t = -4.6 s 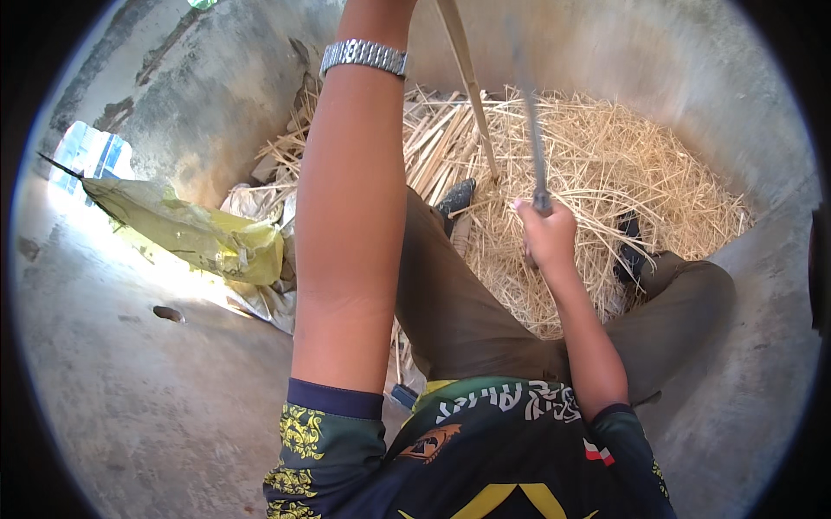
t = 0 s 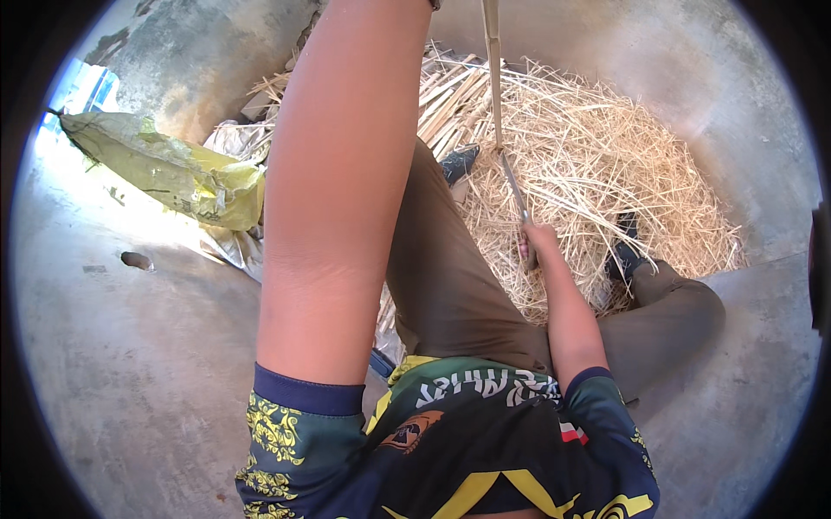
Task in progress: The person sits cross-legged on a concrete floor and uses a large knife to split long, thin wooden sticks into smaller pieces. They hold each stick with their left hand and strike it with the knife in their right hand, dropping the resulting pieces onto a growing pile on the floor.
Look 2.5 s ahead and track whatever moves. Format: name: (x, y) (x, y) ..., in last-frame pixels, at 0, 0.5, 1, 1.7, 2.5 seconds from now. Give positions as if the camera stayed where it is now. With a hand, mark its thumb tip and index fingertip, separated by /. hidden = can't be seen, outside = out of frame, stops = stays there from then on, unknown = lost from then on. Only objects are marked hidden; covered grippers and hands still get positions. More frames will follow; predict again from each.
large steel knife with wooden handle: (521, 205) (580, 126) (554, 91) (563, 140) (524, 177)
long thin bamboo stick: hidden hidden (487, 49) (495, 26) (499, 18)
right hand: (522, 222)/(526, 230) (584, 156)/(590, 169) (536, 148)/(544, 147) (616, 135)/(611, 136) (530, 186)/(531, 192)

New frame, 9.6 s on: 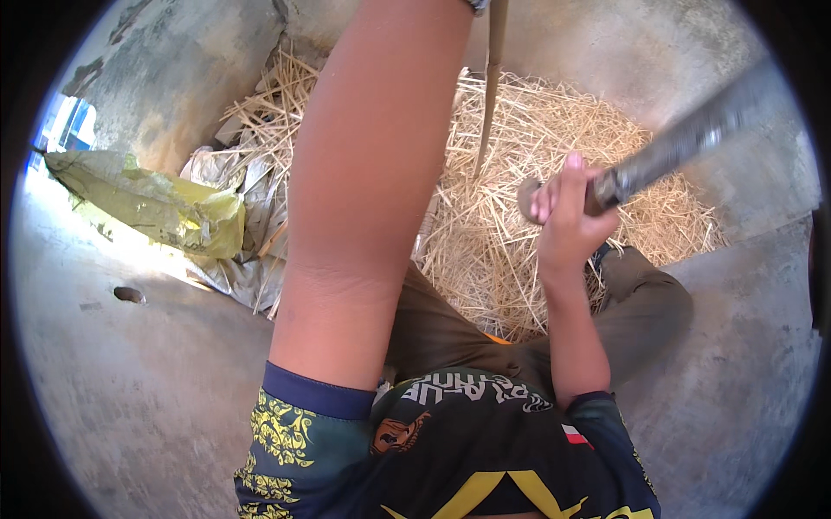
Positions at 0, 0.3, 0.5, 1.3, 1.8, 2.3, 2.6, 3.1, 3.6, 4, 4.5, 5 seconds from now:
large steel knife with wooden handle: (649, 162) (536, 172) (639, 176) (591, 193) (656, 225) (658, 239) (515, 182) (516, 177) (523, 175) (600, 192) (567, 196) (668, 227)
long thin bamboo stick: hidden (516, 50) (528, 55) (478, 26) (480, 36) (469, 30) (508, 11) (529, 20) (554, 30) (562, 50) (550, 42) (553, 39)
right hand: (576, 156)/(567, 182) (519, 240)/(526, 255) (578, 227)/(576, 247) (508, 237)/(512, 252) (543, 246)/(542, 264) (560, 253)/(563, 278) (492, 256)/(497, 268) (500, 247)/(505, 262) (502, 243)/(514, 253) (525, 241)/(532, 259) (512, 237)/(522, 253) (570, 215)/(569, 233)

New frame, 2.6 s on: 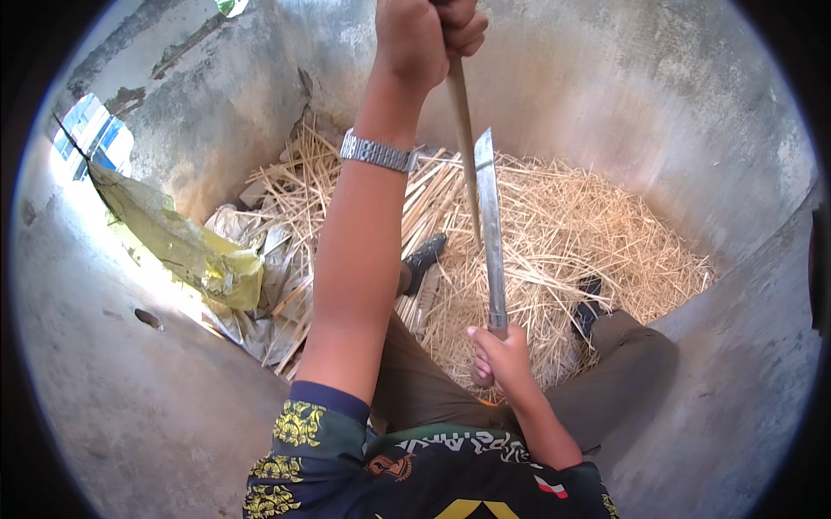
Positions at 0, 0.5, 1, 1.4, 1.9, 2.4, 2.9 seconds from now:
large steel knife with wooden handle: (493, 259) (497, 255) (504, 253) (570, 261) (540, 268) (633, 281) (621, 237)
long thin bamboo stick: (464, 123) (479, 128) (500, 132) (506, 148) (497, 143) (502, 139) (478, 138)
left hand: outside outside outside/(526, 0) outside/(542, 11) outside/(516, 4) outside/(533, 11) outside/(487, 0)
right hand: (474, 325)/(479, 335) (484, 317)/(489, 331) (486, 315)/(497, 323) (503, 311)/(509, 326) (492, 308)/(501, 321) (541, 284)/(541, 300) (532, 271)/(538, 290)

